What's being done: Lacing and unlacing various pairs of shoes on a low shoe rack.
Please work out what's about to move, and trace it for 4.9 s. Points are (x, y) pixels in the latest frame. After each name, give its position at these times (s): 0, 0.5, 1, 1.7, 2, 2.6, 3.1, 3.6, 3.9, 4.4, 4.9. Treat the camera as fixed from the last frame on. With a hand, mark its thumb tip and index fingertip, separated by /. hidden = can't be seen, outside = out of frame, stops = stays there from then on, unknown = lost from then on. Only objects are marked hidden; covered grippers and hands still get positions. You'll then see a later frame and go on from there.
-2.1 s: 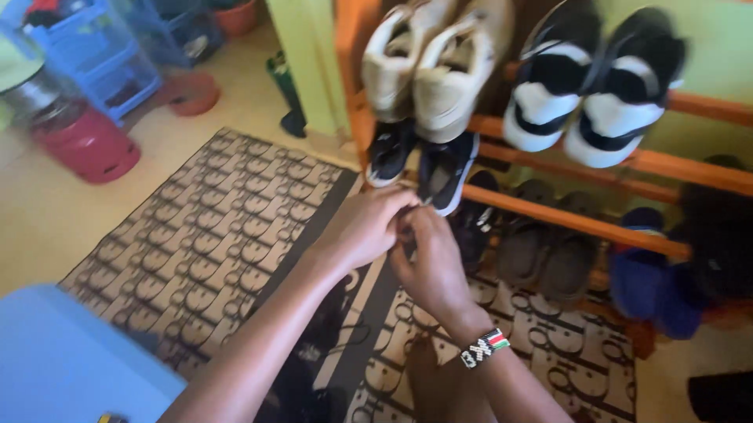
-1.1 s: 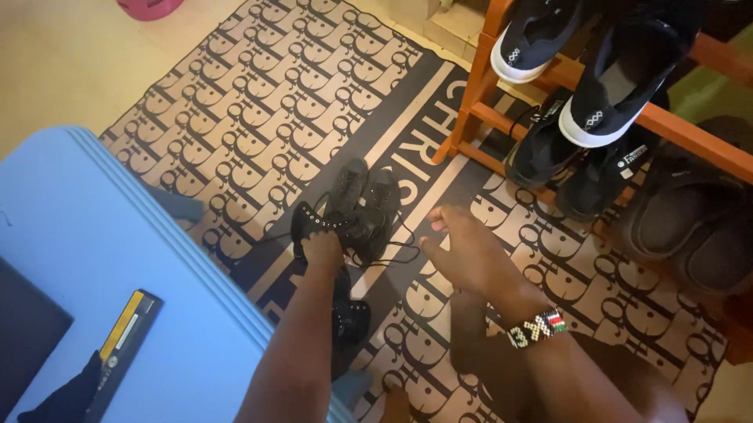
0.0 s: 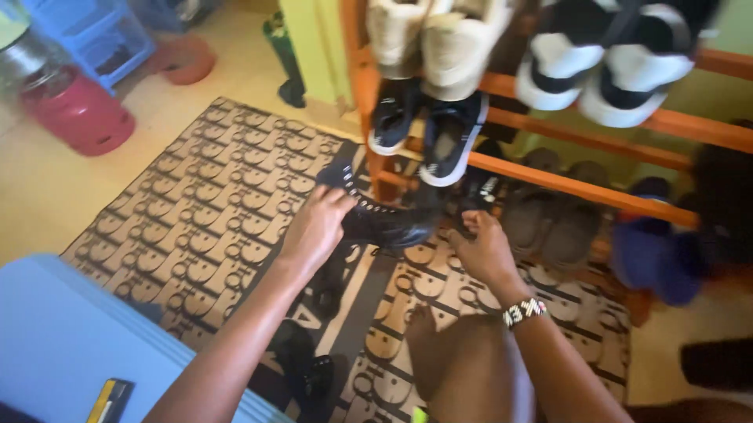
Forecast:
black lace-up boot with metal eyelets: (376, 215) (578, 276) (620, 270) (668, 267) (664, 262) (669, 260) (609, 249) (615, 210) (626, 192) (649, 196) (654, 197)
black shoelace: hidden (555, 286) (523, 235) (380, 216) (490, 230) (569, 291) (606, 211) (595, 196) (596, 195) (625, 205) (625, 221)
left hand: (333, 222)/(350, 201) (539, 221)/(576, 216) (470, 204)/(492, 192) (373, 185)/(378, 192) (489, 239)/(486, 217) (568, 250)/(574, 245) (597, 186)/(605, 182) (613, 174)/(599, 162) (602, 180)/(604, 165) (619, 198)/(620, 195) (609, 202)/(613, 195)
right hand: (451, 234)/(468, 217) (558, 272)/(544, 286) (610, 302)/(584, 294) (633, 300)/(612, 282) (622, 293)/(607, 270) (629, 286)/(626, 273) (608, 280)/(610, 288) (614, 222)/(613, 226) (602, 215)/(618, 200) (641, 231)/(693, 222) (647, 250)/(633, 254)

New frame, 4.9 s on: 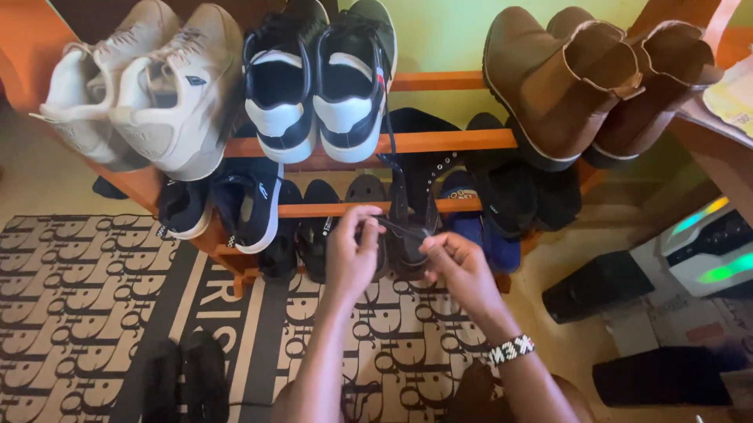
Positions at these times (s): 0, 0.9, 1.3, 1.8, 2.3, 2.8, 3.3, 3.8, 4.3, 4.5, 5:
black shoelace: (400, 228) (394, 228) (400, 244) (408, 247) (440, 252) (426, 242) (440, 248) (433, 246) (427, 229) (424, 222) (415, 215)
left hand: (375, 219)/(378, 210) (278, 207)/(293, 215) (359, 230)/(363, 232) (396, 240)/(397, 221) (439, 274)/(447, 241) (399, 242)/(403, 235) (442, 254)/(445, 239) (432, 252)/(435, 247) (398, 227)/(395, 232) (393, 220)/(390, 223) (397, 217)/(395, 215)
right hand: (429, 246)/(423, 252) (510, 204)/(504, 230) (439, 247)/(454, 240) (419, 264)/(406, 274) (449, 248)/(439, 262) (465, 239)/(450, 241) (454, 245)/(442, 249) (447, 252)/(435, 249) (460, 232)/(456, 234) (462, 221)/(463, 213) (433, 223)/(433, 222)

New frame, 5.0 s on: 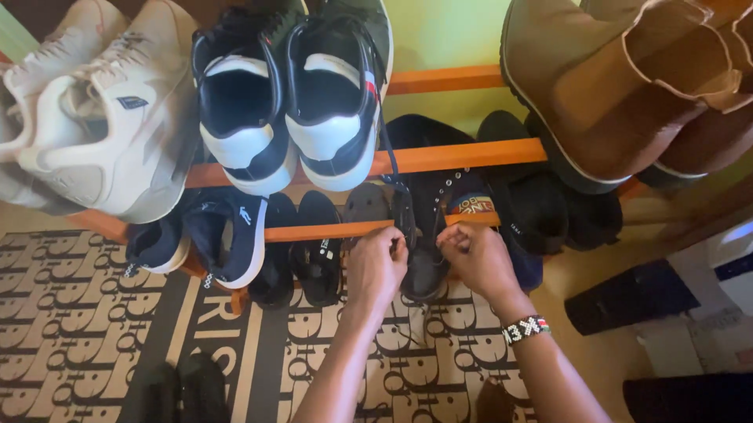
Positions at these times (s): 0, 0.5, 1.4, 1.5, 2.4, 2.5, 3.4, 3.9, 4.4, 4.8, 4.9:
black lace-up boot with metal eyelets: (426, 211) (426, 209) (427, 207) (426, 208) (420, 194) (419, 194) (423, 198) (423, 198) (415, 218) (415, 208) (415, 208)
black shoelace: (424, 237) (423, 244) (425, 242) (426, 241) (422, 222) (420, 222) (409, 224) (420, 220) (416, 218) (424, 197) (426, 195)
left hand: (403, 241)/(401, 239) (400, 244)/(399, 242) (416, 244)/(403, 233) (412, 244)/(400, 228) (411, 226)/(413, 220) (411, 218)/(412, 213) (402, 224)/(404, 217) (413, 228)/(409, 201) (421, 252)/(390, 217) (438, 233)/(395, 221) (435, 234)/(396, 222)
right hand: (445, 245)/(445, 243) (444, 245)/(447, 242) (430, 244)/(446, 236) (432, 243)/(448, 234) (429, 227)/(428, 220) (426, 226)/(428, 218) (413, 228)/(414, 224) (427, 221)/(429, 219) (414, 211)/(414, 207) (438, 188)/(436, 181) (448, 183)/(442, 176)

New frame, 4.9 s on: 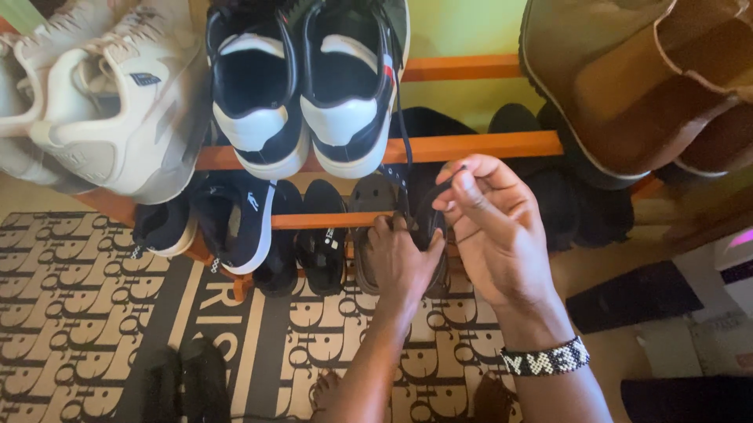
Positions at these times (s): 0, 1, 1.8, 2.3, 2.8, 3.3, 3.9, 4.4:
black lace-up boot with metal eyelets: (424, 206) (418, 207) (402, 233) (403, 242) (403, 242) (420, 237) (408, 208) (421, 196)
black shoelace: (438, 192) (417, 205) (408, 235) (417, 230) (450, 206) (460, 200) (456, 195) (434, 234)
left hand: (441, 233)/(401, 220) (414, 204)/(416, 229) (387, 263)/(390, 254) (406, 246)/(429, 255) (422, 238)/(433, 245) (439, 247)/(410, 264) (440, 228)/(462, 244) (418, 216)/(443, 213)
right hand: (460, 181)/(455, 173) (422, 250)/(420, 226) (419, 229)/(410, 233) (426, 227)/(415, 230) (462, 188)/(444, 199) (485, 188)/(453, 191) (468, 177)/(445, 184) (421, 261)/(425, 238)

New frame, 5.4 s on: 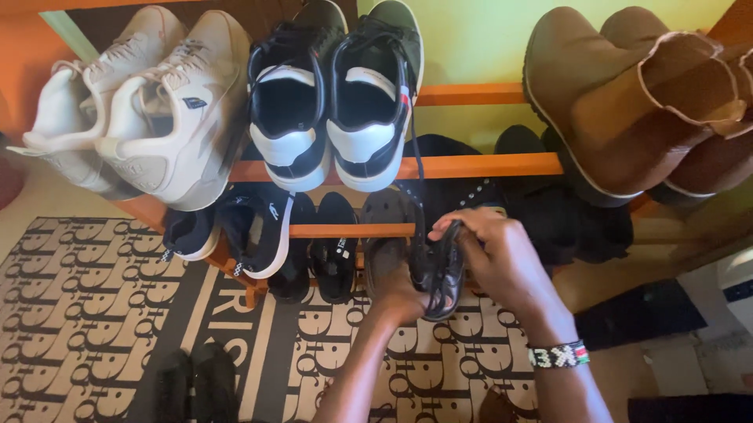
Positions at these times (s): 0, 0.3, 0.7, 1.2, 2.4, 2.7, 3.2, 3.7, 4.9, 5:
black lace-up boot with metal eyelets: (439, 223) (441, 224) (440, 232) (424, 236) (424, 236) (424, 236) (424, 236) (424, 236) (446, 244) (447, 240)
black shoelace: (445, 258) (453, 260) (464, 246) (429, 230) (486, 216) (538, 212) (438, 232) (450, 231) (483, 247) (483, 246)
left hand: (451, 300)/(431, 268) (461, 296)/(401, 260) (462, 302)/(405, 256) (396, 238)/(416, 233) (439, 229)/(443, 231) (431, 223)/(438, 228) (430, 230)/(442, 235) (426, 223)/(430, 224) (453, 250)/(416, 252) (453, 244)/(414, 245)
right hand: (459, 231)/(443, 226) (456, 235)/(443, 233) (472, 221)/(456, 216) (473, 209)/(457, 207) (494, 187)/(474, 194) (598, 174)/(550, 164) (437, 241)/(438, 239) (482, 224)/(475, 234) (498, 198)/(495, 217) (498, 197)/(492, 216)

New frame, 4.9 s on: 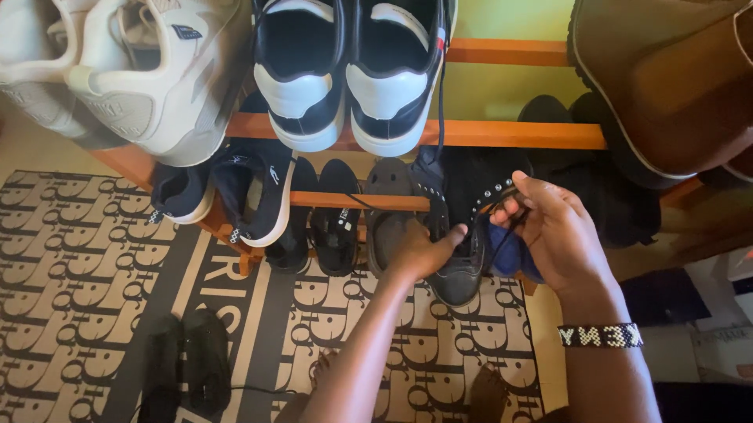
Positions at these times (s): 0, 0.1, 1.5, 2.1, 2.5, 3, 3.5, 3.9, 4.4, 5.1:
black lace-up boot with metal eyelets: (461, 223) (461, 220) (455, 218) (457, 207) (460, 208) (455, 201) (467, 197) (454, 204) stops
black shoelace: (504, 229) (504, 228) (420, 200) (451, 199) (456, 199) (457, 194) (470, 191) (454, 200) (457, 226) (481, 269)
left hand: (462, 229)/(420, 230) (462, 224)/(418, 222) (436, 221)/(423, 225) (459, 199)/(440, 208) (449, 201)/(440, 210) (441, 188)/(434, 195) (468, 185)/(464, 186) (431, 198)/(428, 185) (413, 261)/(421, 268) (319, 269)/(327, 275)
right hand: (525, 175)/(520, 197) (525, 175)/(517, 196) (462, 201)/(482, 188) (461, 203)/(465, 201) (472, 199)/(468, 189) (471, 191)/(471, 197) (474, 196)/(469, 190) (492, 198)/(496, 173) (533, 254)/(519, 272) (564, 263)/(579, 237)

